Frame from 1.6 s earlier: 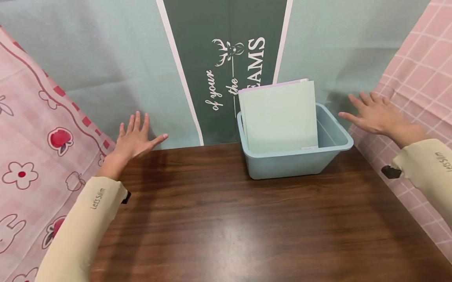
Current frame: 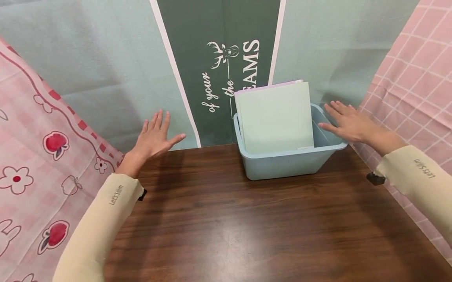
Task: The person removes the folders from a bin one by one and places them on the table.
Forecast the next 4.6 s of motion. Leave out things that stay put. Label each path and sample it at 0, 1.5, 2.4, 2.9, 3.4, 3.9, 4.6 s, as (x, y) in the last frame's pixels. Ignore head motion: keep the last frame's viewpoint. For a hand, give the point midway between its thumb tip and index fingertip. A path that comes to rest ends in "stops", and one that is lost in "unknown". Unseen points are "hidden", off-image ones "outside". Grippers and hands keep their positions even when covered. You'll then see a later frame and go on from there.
left hand: (177, 122) (211, 114) (237, 109) (245, 104) unknown

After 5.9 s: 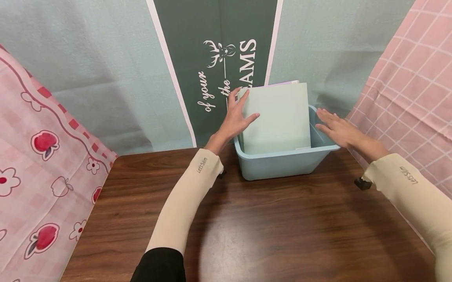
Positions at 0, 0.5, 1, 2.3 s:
left hand: (258, 100) (263, 107) (267, 116) (263, 113)

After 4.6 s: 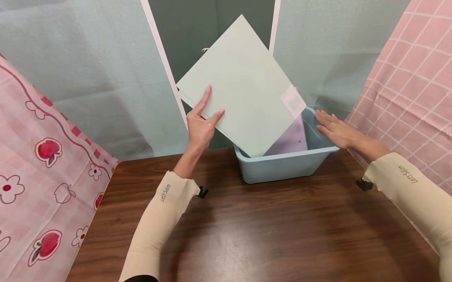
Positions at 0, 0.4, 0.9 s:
pale green folder: (242, 88) (229, 88) (210, 81)
left hand: (220, 97) (208, 97) (187, 94)

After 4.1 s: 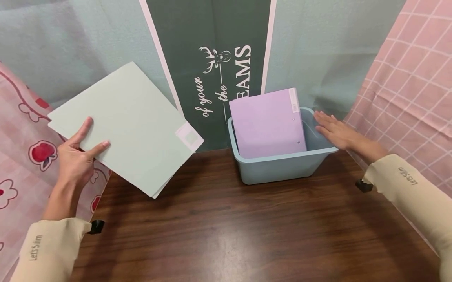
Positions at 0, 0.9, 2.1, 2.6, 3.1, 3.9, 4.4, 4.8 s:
pale green folder: (129, 128) (133, 152) (143, 183) (145, 187) (139, 192) (139, 190) (135, 189) (133, 190)
left hand: (98, 131) (100, 145) (115, 164) (121, 170) (121, 170) (121, 170) (120, 169) (118, 172)

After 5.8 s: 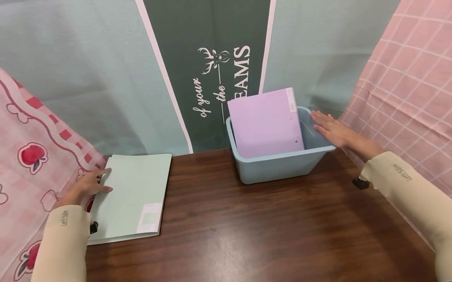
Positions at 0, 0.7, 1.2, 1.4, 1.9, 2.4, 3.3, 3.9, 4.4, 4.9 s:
left hand: (112, 181) (112, 182) (113, 183) (114, 181) (121, 171) (138, 172) (164, 187) (158, 187) (161, 178) (170, 164)

